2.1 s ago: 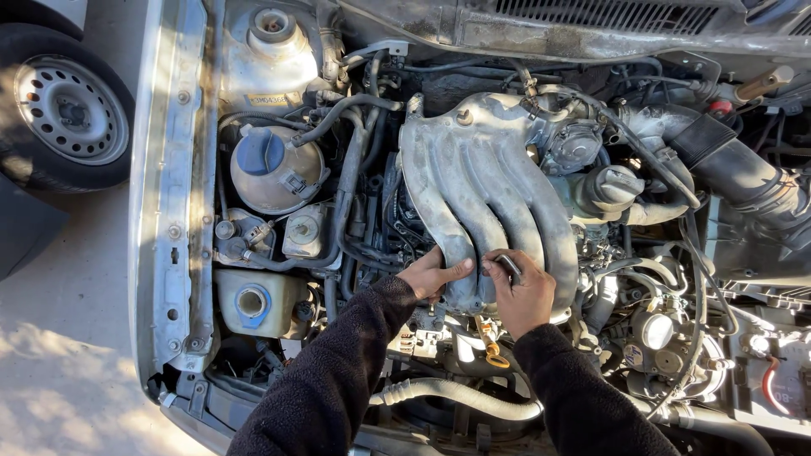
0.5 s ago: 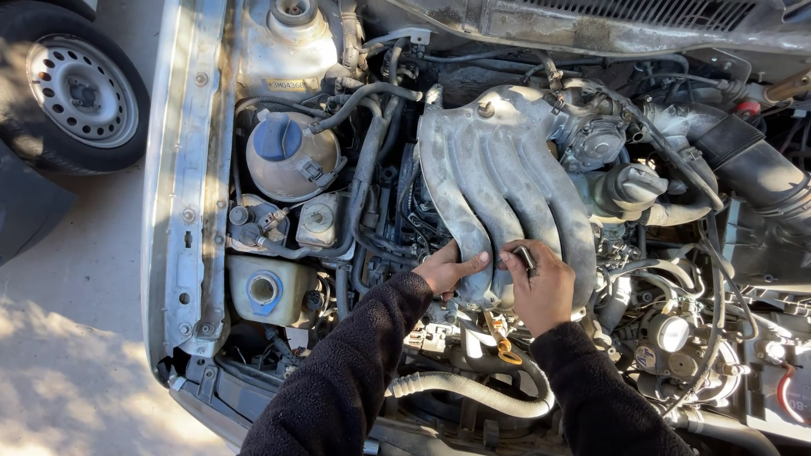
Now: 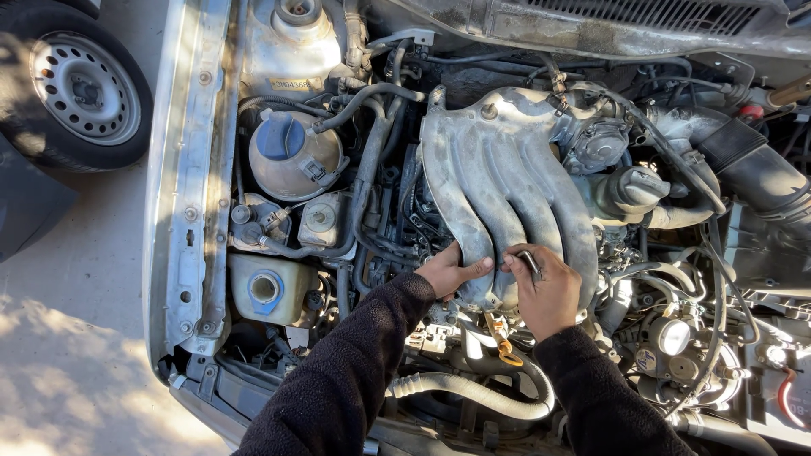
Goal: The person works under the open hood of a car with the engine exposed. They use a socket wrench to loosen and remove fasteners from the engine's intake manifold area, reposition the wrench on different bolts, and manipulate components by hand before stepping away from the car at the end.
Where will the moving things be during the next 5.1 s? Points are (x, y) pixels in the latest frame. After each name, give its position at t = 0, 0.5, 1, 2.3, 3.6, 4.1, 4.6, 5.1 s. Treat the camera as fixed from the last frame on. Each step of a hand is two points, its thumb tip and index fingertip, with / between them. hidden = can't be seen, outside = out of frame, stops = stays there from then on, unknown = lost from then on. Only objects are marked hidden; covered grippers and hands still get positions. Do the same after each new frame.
L-shaped metal hex key: (528, 262) (524, 257) (528, 267) (500, 254) (510, 256) (526, 257) (557, 265) (561, 270)
left hand: (487, 262)/(474, 247) (492, 271)/(479, 256) (489, 281)/(470, 251) (508, 265)/(470, 254) (499, 292)/(476, 256) (498, 292)/(475, 255) (504, 290)/(481, 252) (502, 280)/(481, 252)
right hand: (510, 254)/(509, 259) (511, 247)/(507, 249) (512, 255)/(511, 258) (500, 259)/(504, 243) (492, 254)/(490, 255) (505, 248)/(504, 244) (551, 260)/(546, 254) (555, 265)/(551, 259)

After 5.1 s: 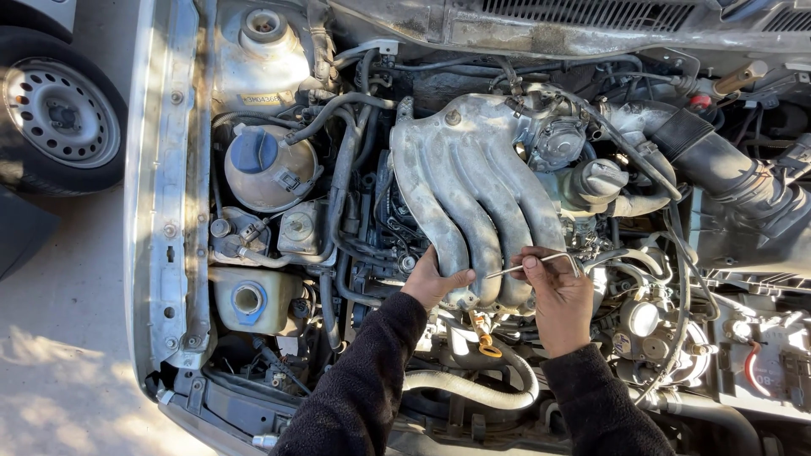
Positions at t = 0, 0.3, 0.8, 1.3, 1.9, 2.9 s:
L-shaped metal hex key: (535, 262) (538, 267) (546, 269) (552, 272) (558, 378) outside
left hand: (481, 277)/(459, 250) (481, 272)/(460, 249) (483, 267)/(447, 245) (434, 257)/(429, 241) (372, 390)/(372, 369) (279, 409)/(260, 405)
right hand: (528, 258)/(524, 252) (532, 263)/(528, 257) (541, 264)/(537, 257) (550, 270)/(546, 263) (555, 381)/(545, 377) outside

